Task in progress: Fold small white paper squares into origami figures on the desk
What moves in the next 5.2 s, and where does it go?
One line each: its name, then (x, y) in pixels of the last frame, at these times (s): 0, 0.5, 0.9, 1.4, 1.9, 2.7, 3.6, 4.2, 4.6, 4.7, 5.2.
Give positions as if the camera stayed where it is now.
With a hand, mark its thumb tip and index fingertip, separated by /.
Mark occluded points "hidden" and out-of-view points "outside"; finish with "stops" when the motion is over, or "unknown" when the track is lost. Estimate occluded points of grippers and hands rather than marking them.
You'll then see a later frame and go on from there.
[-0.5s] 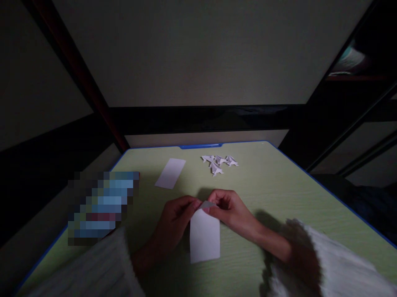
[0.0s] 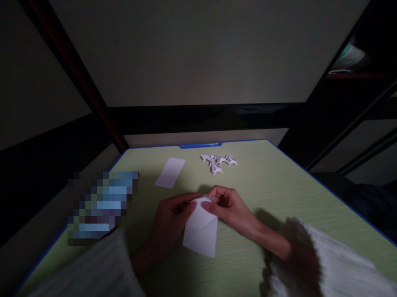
white paper sheet with diagonal creases: (202, 228) (200, 233) (199, 235) (201, 232) (199, 233) (201, 239) (205, 239) (206, 247) (210, 233) (209, 233) (214, 237)
left hand: (197, 204)/(201, 196) (196, 210)/(206, 204) (194, 202)/(198, 211) (199, 205)/(197, 218) (198, 204)/(197, 214) (204, 209)/(197, 221) (200, 207)/(193, 219) (204, 212)/(191, 227) (204, 207)/(195, 223) (203, 207)/(194, 224) (208, 218)/(197, 229)
right hand: (203, 203)/(212, 205) (204, 203)/(210, 213) (203, 207)/(209, 214) (206, 197)/(212, 210) (209, 203)/(213, 213) (203, 209)/(212, 221) (202, 215)/(209, 225) (199, 224)/(216, 229) (206, 207)/(213, 218) (206, 206)/(216, 217) (208, 212)/(222, 224)

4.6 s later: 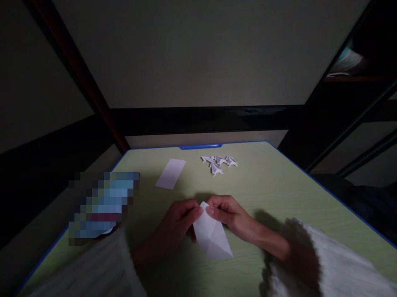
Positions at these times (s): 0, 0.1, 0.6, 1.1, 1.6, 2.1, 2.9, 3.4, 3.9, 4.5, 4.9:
white paper sheet with diagonal creases: (210, 233) (210, 233) (214, 237) (203, 205) (206, 202) (206, 209) (201, 209) (203, 216) (204, 220) (206, 220) (207, 214)
left hand: (205, 208)/(195, 223) (204, 208)/(195, 224) (209, 218)/(197, 229) (196, 198)/(193, 207) (199, 201)/(197, 212) (203, 204)/(201, 218) (202, 202)/(201, 210) (204, 208)/(204, 220) (202, 205)/(199, 221) stops
right hand: (207, 207)/(213, 219) (206, 207)/(216, 217) (208, 212)/(222, 224) (206, 210)/(212, 208) (211, 196)/(212, 196) (212, 199)/(206, 198) (214, 202)/(211, 205) (208, 205)/(206, 205) (206, 206)/(204, 207) (206, 205)/(208, 203) (205, 208)/(208, 201)

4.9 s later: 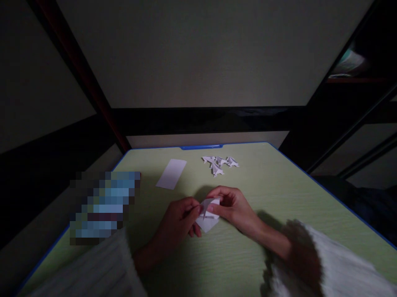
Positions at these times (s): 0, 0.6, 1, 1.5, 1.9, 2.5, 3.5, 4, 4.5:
left hand: (204, 208)/(201, 219) (207, 208)/(206, 219) (205, 207)/(205, 215) (207, 207)/(207, 215) (210, 208)/(209, 223) (205, 208)/(205, 219) (207, 214)/(209, 221) (204, 209)/(205, 222) (202, 209)/(202, 223)
right hand: (206, 209)/(209, 202) (205, 215)/(208, 207) (211, 210)/(208, 203) (206, 202)/(210, 206) (207, 202)/(211, 209) (208, 201)/(210, 203) (207, 207)/(210, 211) (204, 210)/(208, 205) (209, 202)/(210, 198)

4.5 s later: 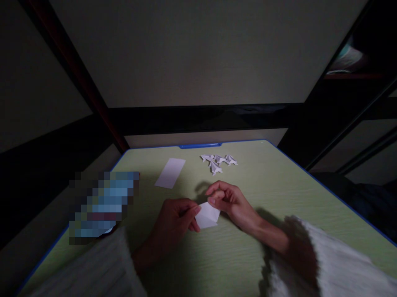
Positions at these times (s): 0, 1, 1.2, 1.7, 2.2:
white paper sheet with diagonal creases: (207, 215) (200, 200) stops
left hand: (201, 208)/(201, 222) (194, 196)/(192, 206) (196, 196)/(193, 206) stops
right hand: (207, 200)/(209, 197) (220, 186)/(221, 184) (212, 199)/(213, 193) (213, 203)/(211, 191) (214, 202)/(211, 191)

